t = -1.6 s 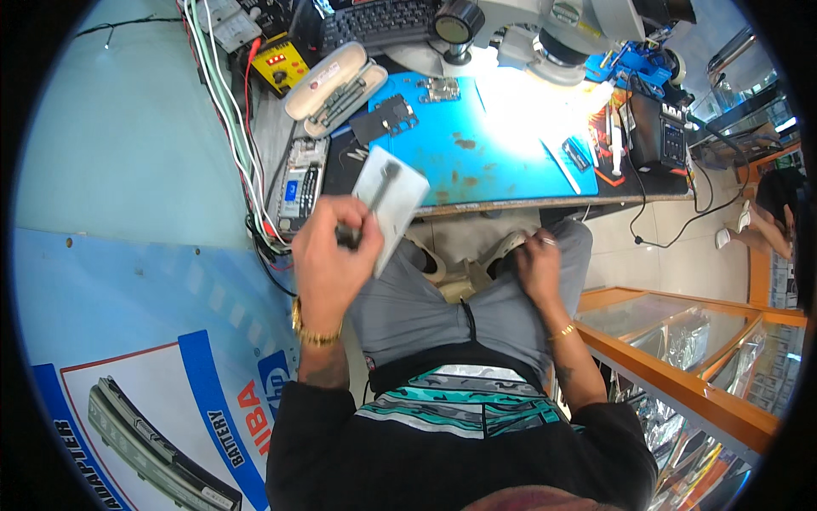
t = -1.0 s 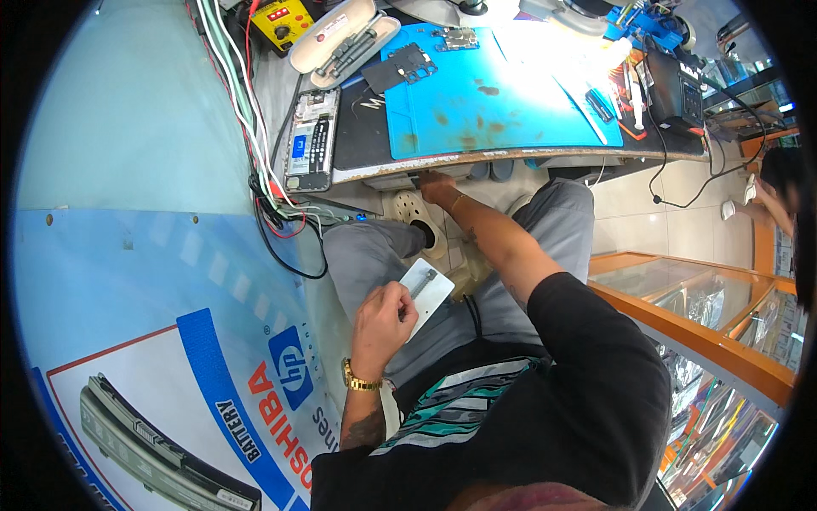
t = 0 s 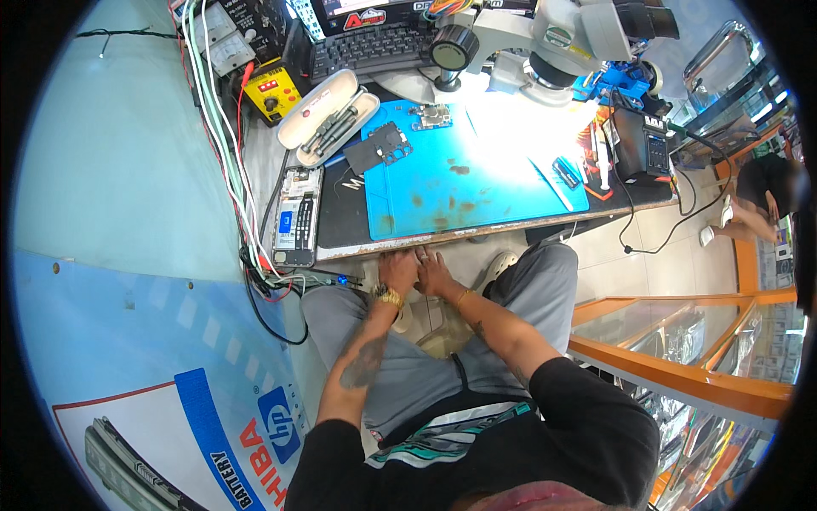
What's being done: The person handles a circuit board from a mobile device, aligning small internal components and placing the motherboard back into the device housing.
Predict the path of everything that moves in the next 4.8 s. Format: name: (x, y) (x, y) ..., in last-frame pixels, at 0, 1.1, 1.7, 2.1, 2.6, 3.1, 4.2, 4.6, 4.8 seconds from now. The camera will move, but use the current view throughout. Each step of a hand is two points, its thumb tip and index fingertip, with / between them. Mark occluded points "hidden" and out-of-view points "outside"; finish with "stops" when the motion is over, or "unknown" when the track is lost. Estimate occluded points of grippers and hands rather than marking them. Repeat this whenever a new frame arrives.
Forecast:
blue phone motherboard: (431, 116) (418, 115) (453, 206) (449, 189) (446, 193) (413, 194) (373, 227) (387, 225) (380, 228)
left hand: (407, 265)/(407, 256) (415, 129)/(410, 102) (442, 223)/(439, 184) (430, 215)/(430, 202) (432, 210)/(433, 201) (398, 210)/(399, 204) (352, 243)/(356, 239) (379, 246)/(372, 224) (376, 245)/(370, 222)
right hand: (414, 281)/(409, 256) (506, 344)/(478, 307) (473, 203)/(466, 179) (469, 189)/(465, 170) (466, 195)/(462, 174) (447, 155)/(443, 147) (413, 119)/(412, 116) (421, 108)/(422, 108) (420, 115)/(429, 114)

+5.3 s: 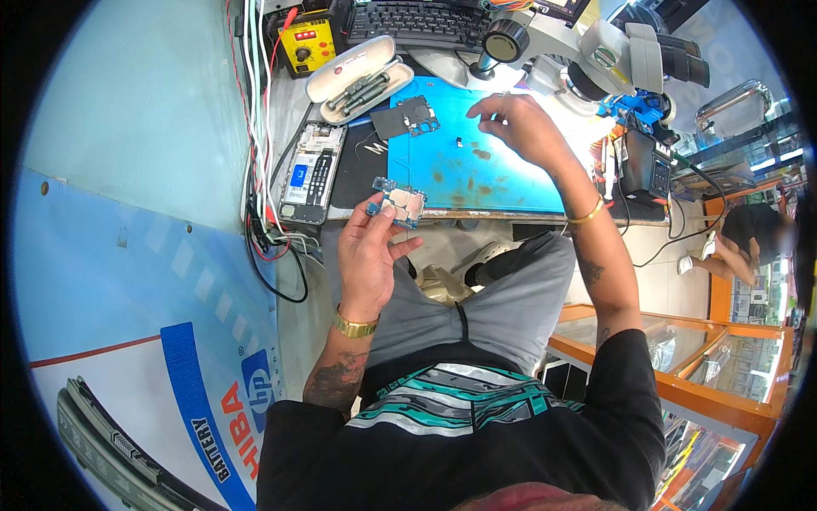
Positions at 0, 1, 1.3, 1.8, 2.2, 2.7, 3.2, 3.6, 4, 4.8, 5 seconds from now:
blue phone motherboard: (398, 203) (450, 224) (475, 237) (478, 244) (479, 255) (486, 269) (494, 276) (491, 271) (513, 304) (558, 306) (543, 300)
small black camera module: (460, 142) (474, 208) (489, 227) (493, 236) (497, 246) (508, 267) (511, 268) (515, 268) (532, 300) (586, 312) (574, 299)
left hand: (385, 210)/(387, 193) (445, 218)/(444, 209) (474, 239)/(471, 225) (480, 249)/(478, 233) (476, 264)/(477, 246) (484, 280)/(484, 262) (492, 285)/(498, 266) (492, 281)/(493, 265) (499, 311)/(514, 303) (547, 307)/(560, 300) (546, 302)/(545, 291)
right hand: (483, 124)/(476, 117) (480, 210)/(478, 207) (493, 232)/(491, 230) (499, 243)/(497, 240) (500, 253)/(498, 246) (509, 274)/(509, 264) (512, 276)/(513, 270) (516, 275)/(521, 252) (525, 306)/(543, 298) (583, 314)/(597, 321) (571, 313)/(580, 307)

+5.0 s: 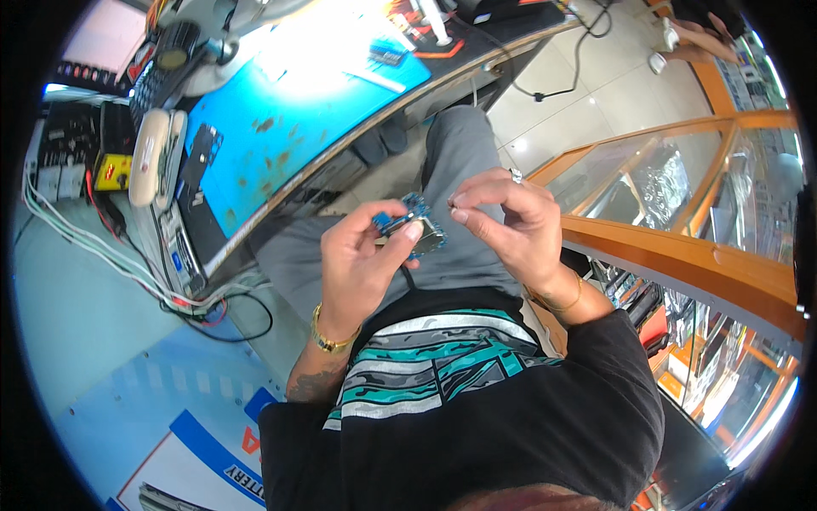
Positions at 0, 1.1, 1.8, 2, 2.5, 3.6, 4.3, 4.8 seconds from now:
blue phone motherboard: (411, 227) (399, 237) (396, 240) (392, 239) (390, 247) (317, 215) (324, 207) (321, 201)
small black camera module: (453, 203) (413, 222) (415, 228) (411, 231) (406, 233) hidden hidden hidden
left hand: (414, 229)/(412, 214) (400, 235)/(404, 221) (406, 238)/(402, 230) (404, 236)/(398, 230) (388, 248)/(397, 235) (314, 228)/(306, 198) (319, 231)/(307, 199) (293, 227)/(309, 205)
right hand: (459, 221)/(460, 212) (417, 226)/(413, 212) (419, 234)/(418, 224) (415, 241)/(412, 228) (410, 240)/(412, 231) (352, 205)/(341, 174) (345, 199)/(343, 188) (341, 189)/(339, 182)

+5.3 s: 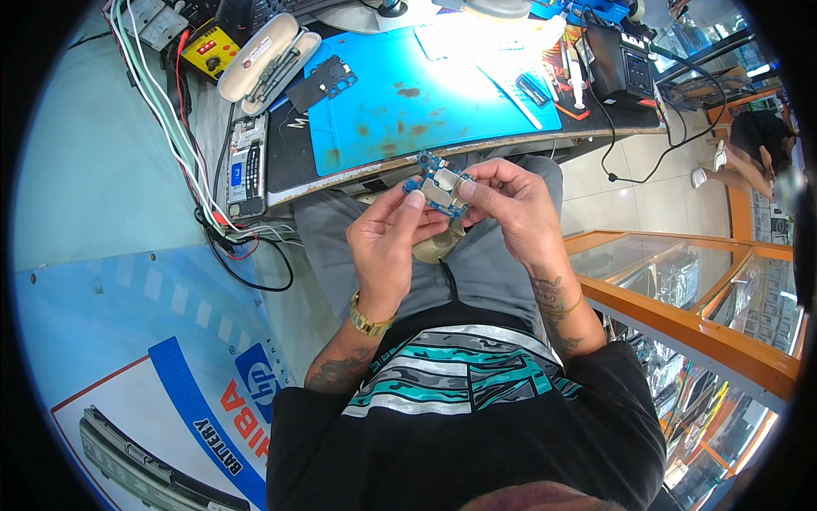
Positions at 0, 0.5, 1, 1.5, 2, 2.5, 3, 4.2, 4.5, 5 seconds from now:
blue phone motherboard: (439, 187) (439, 182) (441, 176) (437, 171) (405, 171) (324, 203) (316, 214) (509, 161) (488, 127) (434, 121)
open phone housing with battery: (248, 166) (248, 166) (248, 166) (248, 166) (248, 166) (248, 166) (248, 166) (261, 180) (385, 135) (373, 130)
left hand: (411, 196)/(421, 182) (393, 191)/(423, 188) (408, 191)/(428, 183) (403, 190)/(423, 180) (371, 191)/(390, 183) (299, 231)/(317, 217) (288, 241)/(303, 226) (279, 211)/(236, 208) (361, 174)/(347, 126) (423, 135)/(414, 118)
right hand: (465, 185)/(462, 178) (465, 169)/(452, 168) (464, 164)/(452, 155) (449, 221)/(438, 197) (542, 70)/(541, 45) (377, 74)/(366, 60) (342, 176)/(307, 155) (528, 160)/(528, 133) (509, 134)/(512, 107) (452, 132)/(459, 101)

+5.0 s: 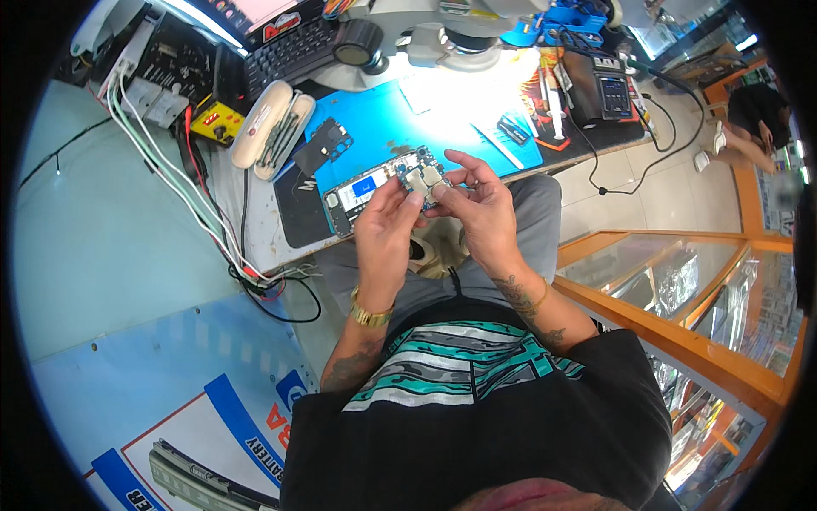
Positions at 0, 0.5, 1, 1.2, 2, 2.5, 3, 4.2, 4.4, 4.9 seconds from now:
blue phone motherboard: (423, 178) (401, 183) (395, 196) (394, 199) (406, 208) (396, 209) (403, 225) (391, 219) (395, 221) (414, 244)
small black camera module with connector: hidden hidden hidden (460, 88) (426, 171) (432, 158) (412, 221) hidden hidden (423, 233)
left hand: (414, 193)/(405, 174) (389, 182)/(395, 176) (379, 189)/(387, 183) (377, 192)/(387, 183) (396, 205)/(401, 191) (387, 228)/(383, 218) (395, 235)/(396, 219) (394, 244)/(392, 237) (394, 243)/(392, 233) (411, 251)/(404, 235)
right hand: (438, 188)/(443, 154) (420, 184)/(423, 156) (483, 99)/(487, 98) (473, 101)/(485, 106) (428, 175)/(426, 164) (437, 162)/(430, 147) (429, 226)/(420, 214) (430, 250)/(405, 237) (427, 252)/(410, 237) (423, 246)/(423, 233)

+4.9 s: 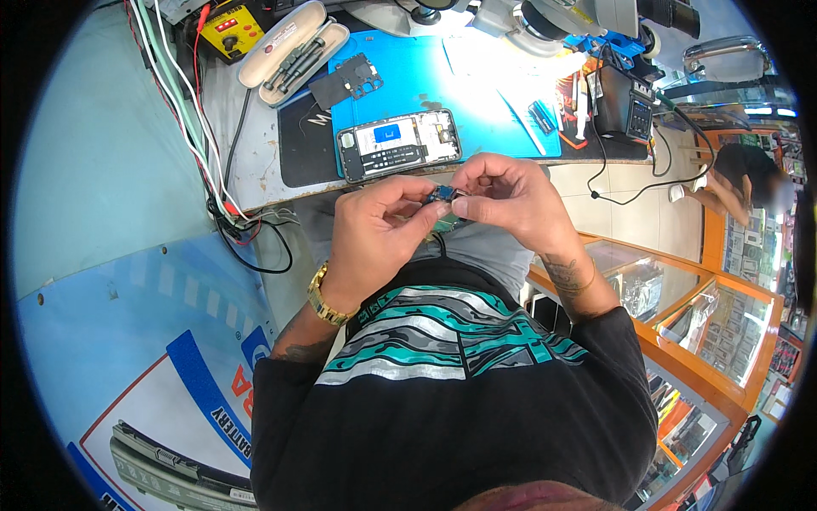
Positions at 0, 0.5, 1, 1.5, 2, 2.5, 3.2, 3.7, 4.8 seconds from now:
blue phone motherboard: (443, 204) (440, 203) (443, 209) (449, 202) (449, 202) (453, 205) (449, 204) (448, 203) (403, 159)
left hand: (437, 211)/(432, 193) (430, 207)/(430, 193) (427, 225)/(436, 214) (429, 228)/(442, 221) (431, 227)/(442, 218) (433, 231)/(447, 222) (428, 229)/(446, 214) (428, 226)/(444, 217) (393, 160)/(384, 149)
right hand: (456, 208)/(455, 195) (450, 208)/(451, 194) (463, 253)/(464, 234) (477, 259)/(472, 244) (476, 258)/(473, 239) (469, 255)/(475, 243) (474, 250)/(477, 232) (467, 255)/(469, 235) (477, 99)/(476, 82)

